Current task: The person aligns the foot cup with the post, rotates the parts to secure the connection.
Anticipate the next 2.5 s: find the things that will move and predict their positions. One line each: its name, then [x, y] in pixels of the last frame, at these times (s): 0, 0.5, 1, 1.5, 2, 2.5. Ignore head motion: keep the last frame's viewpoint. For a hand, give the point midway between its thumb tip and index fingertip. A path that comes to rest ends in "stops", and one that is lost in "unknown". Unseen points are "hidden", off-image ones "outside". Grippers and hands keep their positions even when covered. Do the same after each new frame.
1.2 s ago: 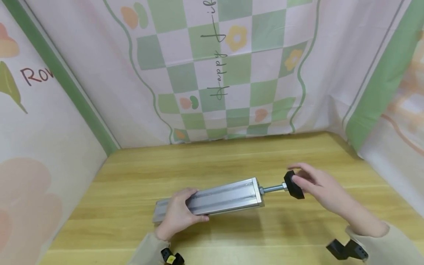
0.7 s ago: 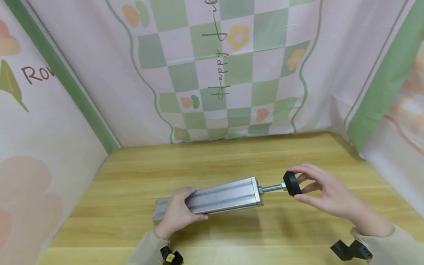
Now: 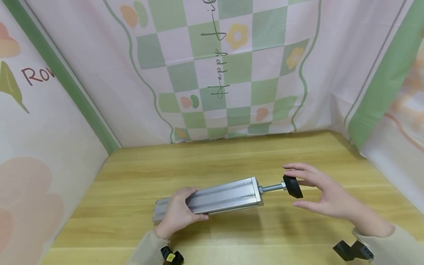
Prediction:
black foot cup with threaded rod: [288, 186] [290, 185] [288, 185] [286, 184] [284, 189] [284, 197]
right hand: [295, 187] [300, 190] [294, 175] [296, 182] [292, 187] [291, 201]

